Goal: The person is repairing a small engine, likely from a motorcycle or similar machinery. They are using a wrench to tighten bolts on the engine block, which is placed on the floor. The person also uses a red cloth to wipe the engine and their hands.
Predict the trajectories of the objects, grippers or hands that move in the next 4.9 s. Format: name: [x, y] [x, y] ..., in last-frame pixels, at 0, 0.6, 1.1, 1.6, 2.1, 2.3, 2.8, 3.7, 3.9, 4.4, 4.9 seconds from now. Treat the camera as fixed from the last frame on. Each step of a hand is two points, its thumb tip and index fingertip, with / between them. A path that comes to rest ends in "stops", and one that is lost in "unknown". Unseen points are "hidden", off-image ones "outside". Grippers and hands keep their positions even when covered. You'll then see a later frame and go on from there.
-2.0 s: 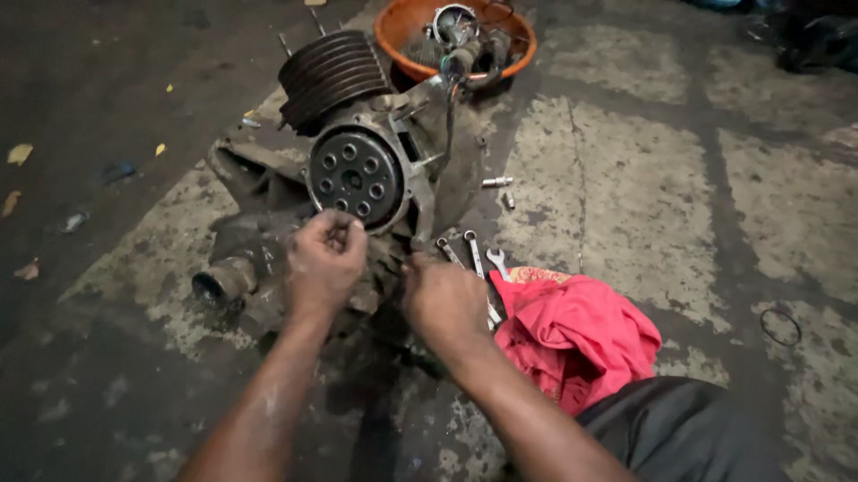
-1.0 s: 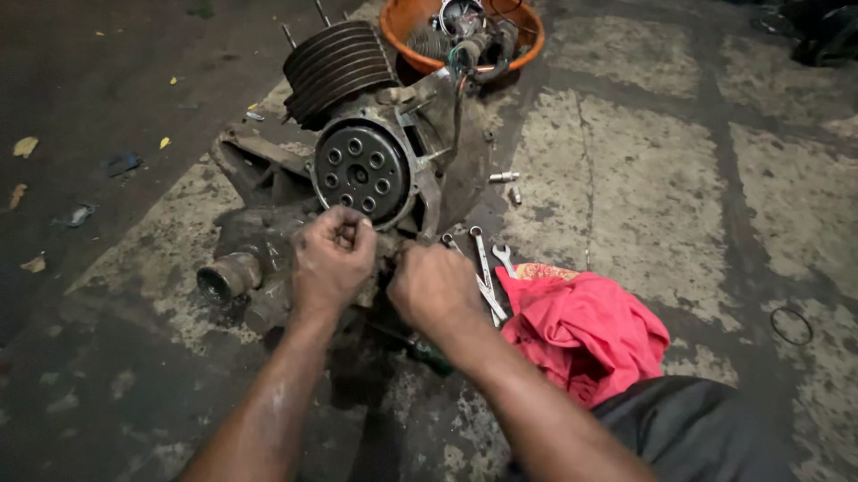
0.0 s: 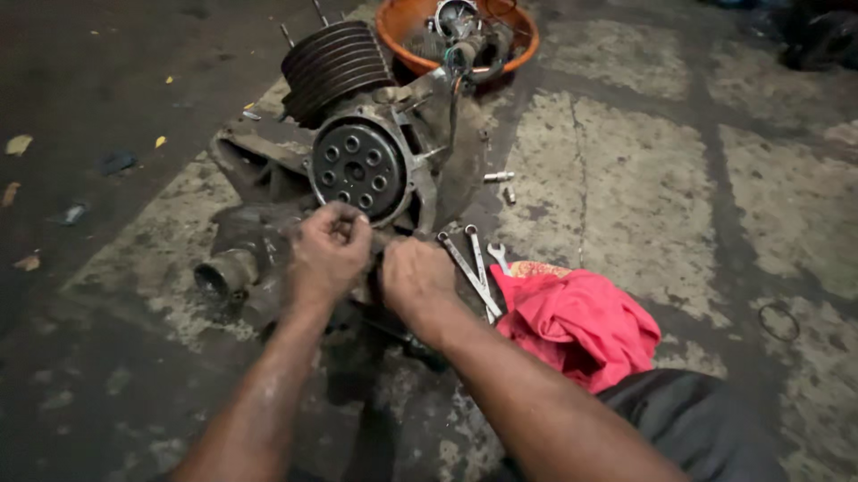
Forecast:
small wire brush: [382, 254] [434, 271] [424, 297] [394, 235] [405, 251] [361, 226] [352, 232] [351, 335] [334, 320] [323, 312] [322, 294]
left hand: [364, 217]/[360, 222] [376, 221]/[375, 227] [406, 275]/[411, 276] [328, 191]/[330, 215] [320, 193]/[334, 223] [326, 195]/[333, 224] [319, 191]/[330, 223] [304, 196]/[310, 216] [292, 191]/[305, 219] [282, 190]/[299, 218] [282, 195]/[297, 220]
right hand: [392, 259]/[397, 270] [451, 291]/[444, 258] [431, 305]/[423, 288] [415, 251]/[389, 227] [422, 270]/[397, 252] [393, 244]/[380, 236] [378, 251]/[367, 240] [366, 344]/[372, 332] [333, 336]/[339, 337] [318, 318]/[324, 322] [310, 319]/[319, 312]

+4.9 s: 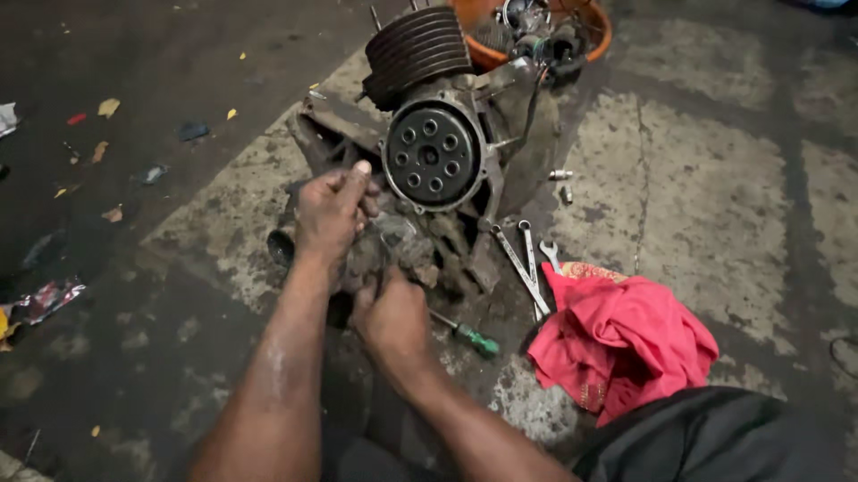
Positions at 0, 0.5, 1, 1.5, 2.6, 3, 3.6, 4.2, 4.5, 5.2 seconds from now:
small wire brush: [386, 268] [382, 286] [399, 263] [429, 231] [424, 236] [410, 240] [400, 256] [438, 195] [395, 227] [423, 279]
left hand: [362, 169]/[370, 195] [362, 171]/[368, 194] [361, 171]/[368, 192] [367, 171]/[372, 193] [372, 171]/[376, 193] [369, 173]/[374, 195] [372, 175]/[374, 198] [387, 183]/[388, 185] [366, 183]/[377, 175] [339, 260]/[320, 240]
right hand: [375, 290]/[381, 285] [380, 286]/[387, 294] [401, 285]/[414, 258] [435, 243]/[429, 220] [418, 234]/[428, 233] [413, 229]/[430, 235] [404, 239]/[419, 250] [448, 197]/[444, 178] [450, 249]/[449, 226] [418, 292]/[424, 276]

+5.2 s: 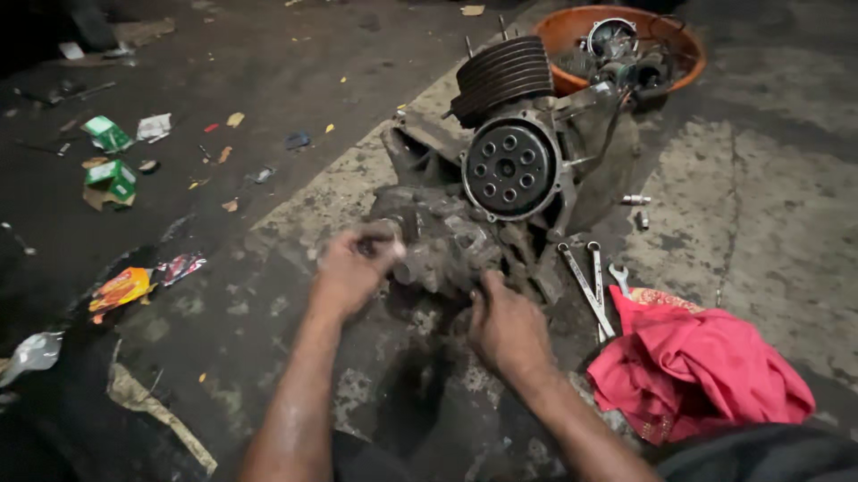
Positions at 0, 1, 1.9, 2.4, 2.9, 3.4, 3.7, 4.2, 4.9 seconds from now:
small wire brush: [483, 284] [462, 291] [416, 246] [417, 269] [424, 192] [418, 216] [419, 200] [465, 225] [445, 256]
left hand: [407, 259]/[391, 239] [403, 298]/[393, 240] [375, 249]/[385, 234] [381, 233]/[383, 231] [398, 236]/[394, 234] [386, 226]/[381, 226] [389, 227]/[386, 226] [402, 230]/[394, 230] [407, 219]/[403, 236]
right hand: [477, 295]/[484, 281] [459, 303]/[467, 294] [414, 264]/[423, 232] [422, 289]/[419, 256] [437, 211]/[419, 198] [432, 231]/[440, 234] [434, 219]/[431, 212] [470, 226]/[465, 216] [444, 258]/[452, 241]

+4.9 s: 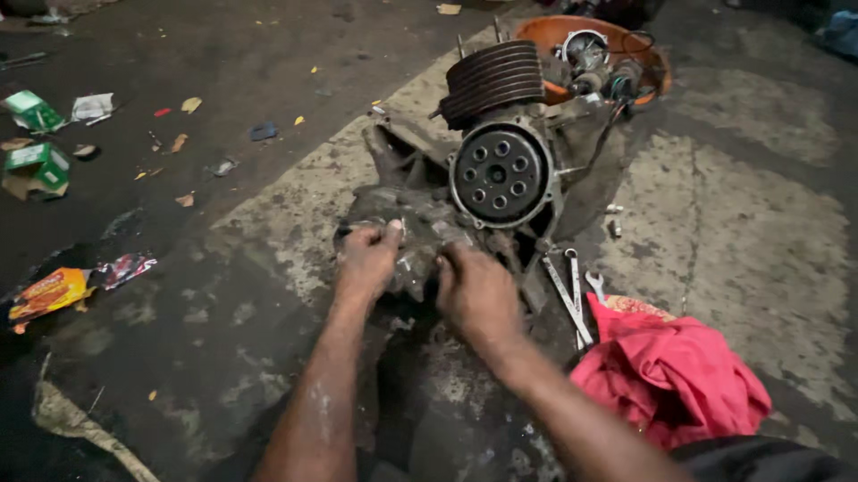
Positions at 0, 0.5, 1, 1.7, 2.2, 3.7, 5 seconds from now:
small wire brush: [441, 265] [457, 272] [450, 268] [440, 301] [434, 283] [451, 284] [433, 274]
left hand: [400, 225]/[393, 241] [400, 226]/[396, 245] [395, 219]/[392, 236] [392, 220]/[391, 245] [401, 224]/[391, 240] [401, 221]/[393, 237] [385, 215]/[375, 228]
right hand: [440, 267]/[448, 250] [450, 279]/[463, 266] [444, 274]/[450, 261] [435, 297]/[449, 285] [440, 281]/[446, 278] [442, 285]/[454, 274] [435, 275]/[438, 263]

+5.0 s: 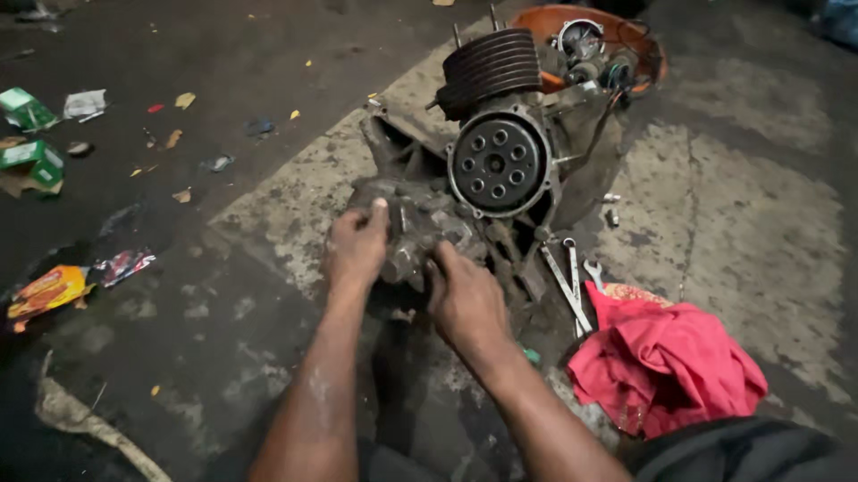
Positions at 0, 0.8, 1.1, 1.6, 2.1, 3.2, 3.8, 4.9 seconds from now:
small wire brush: [434, 265] [428, 293] [448, 273] [425, 250] [405, 229] [401, 223] [407, 224] [410, 191]
left hand: [386, 208]/[376, 221] [378, 201]/[384, 222] [397, 208]/[397, 224] [381, 216]/[387, 207] [403, 222]/[405, 212] [401, 214]/[398, 208] [415, 211]/[405, 203] [407, 205]/[397, 175]
right hand: [436, 266]/[439, 254] [414, 301]/[426, 292] [430, 266]/[438, 261] [488, 326]/[487, 294] [514, 360]/[496, 333] [503, 353]/[490, 327] stops

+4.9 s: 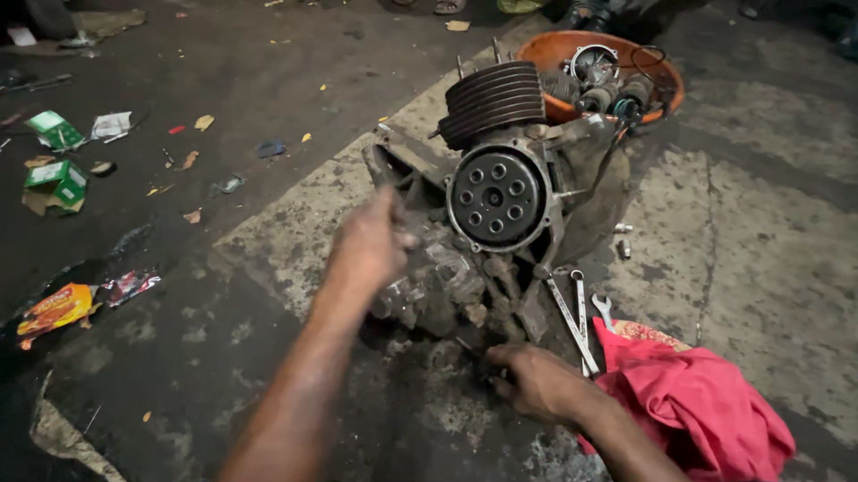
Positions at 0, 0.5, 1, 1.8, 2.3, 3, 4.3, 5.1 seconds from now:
small wire brush: [406, 221] [476, 219] [460, 240] [463, 312] [447, 277] [416, 255] [425, 211] [392, 223]
left hand: [403, 235]/[393, 204] [469, 225]/[471, 210] [403, 260]/[402, 243] [396, 254]/[389, 234] [401, 272]/[398, 254] [387, 260]/[394, 247] [367, 248]/[366, 236] [359, 227]/[356, 216]
right hand: [499, 386]/[487, 363] [482, 234]/[465, 231] [459, 242]/[461, 241] [461, 327]/[454, 289] [443, 283]/[447, 265] [429, 266]/[422, 252] [428, 257]/[406, 240] [414, 240]/[414, 240]

